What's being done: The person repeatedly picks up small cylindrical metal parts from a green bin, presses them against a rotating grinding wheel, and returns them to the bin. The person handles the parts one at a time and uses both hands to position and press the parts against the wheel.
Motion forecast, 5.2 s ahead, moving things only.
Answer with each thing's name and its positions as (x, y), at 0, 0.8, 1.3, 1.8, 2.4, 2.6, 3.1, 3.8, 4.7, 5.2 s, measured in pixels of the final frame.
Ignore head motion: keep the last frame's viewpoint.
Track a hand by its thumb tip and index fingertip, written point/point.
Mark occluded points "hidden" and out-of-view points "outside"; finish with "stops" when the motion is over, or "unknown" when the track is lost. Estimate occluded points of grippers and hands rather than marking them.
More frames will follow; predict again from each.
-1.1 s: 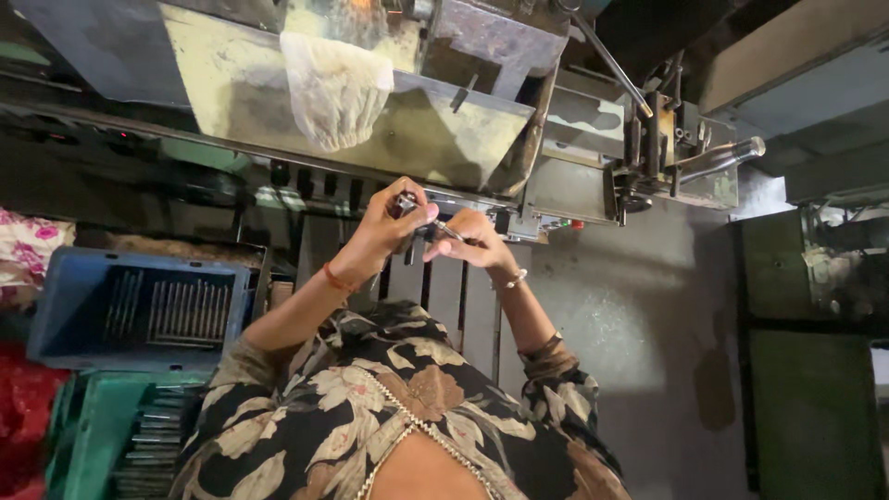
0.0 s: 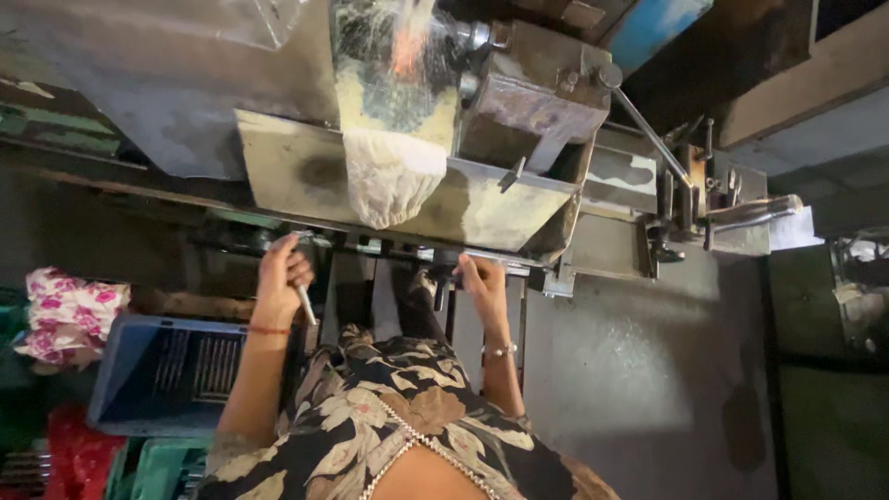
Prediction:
steel shaft with clamp: (304, 299) (430, 65) (428, 68) (427, 60) (437, 38) (447, 15) (416, 17) stops
steel shaft with clamp: hidden hidden hidden (411, 14) (413, 10) (432, 12) (401, 24) (401, 20) (399, 22) (391, 27)
left hand: (294, 238)/(290, 243) outside (418, 3)/(408, 6) (420, 2)/(413, 1) outside outside outside outside outside outside
right hand: (465, 257)/(457, 276) (682, 139)/(689, 158) (687, 143)/(678, 163) (686, 147)/(678, 167) (695, 137)/(686, 160) (696, 137)/(687, 154) (691, 141)/(680, 162) (672, 169)/(678, 176) (664, 163)/(672, 182) (652, 213)/(652, 219)

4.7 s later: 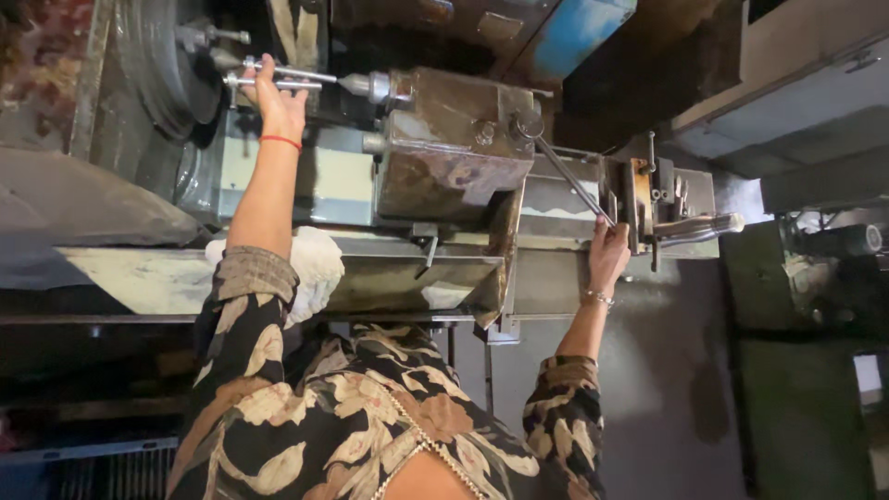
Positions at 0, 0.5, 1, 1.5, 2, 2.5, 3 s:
steel shaft with clamp: (278, 85) (270, 89) (269, 211) (139, 371) (290, 356) (318, 442) (220, 473)
left hand: (263, 32)/(241, 38) (255, 24)/(245, 45) (309, 216)/(300, 232) (175, 375)/(134, 374) (316, 343)/(304, 364) (341, 424)/(316, 442) (236, 445)/(237, 473)
right hand: (600, 211)/(610, 228) (590, 268)/(592, 269) (502, 326)/(502, 323) (468, 330)/(464, 331) (347, 349)/(335, 362) (363, 402)/(349, 410) (249, 488)/(251, 462)

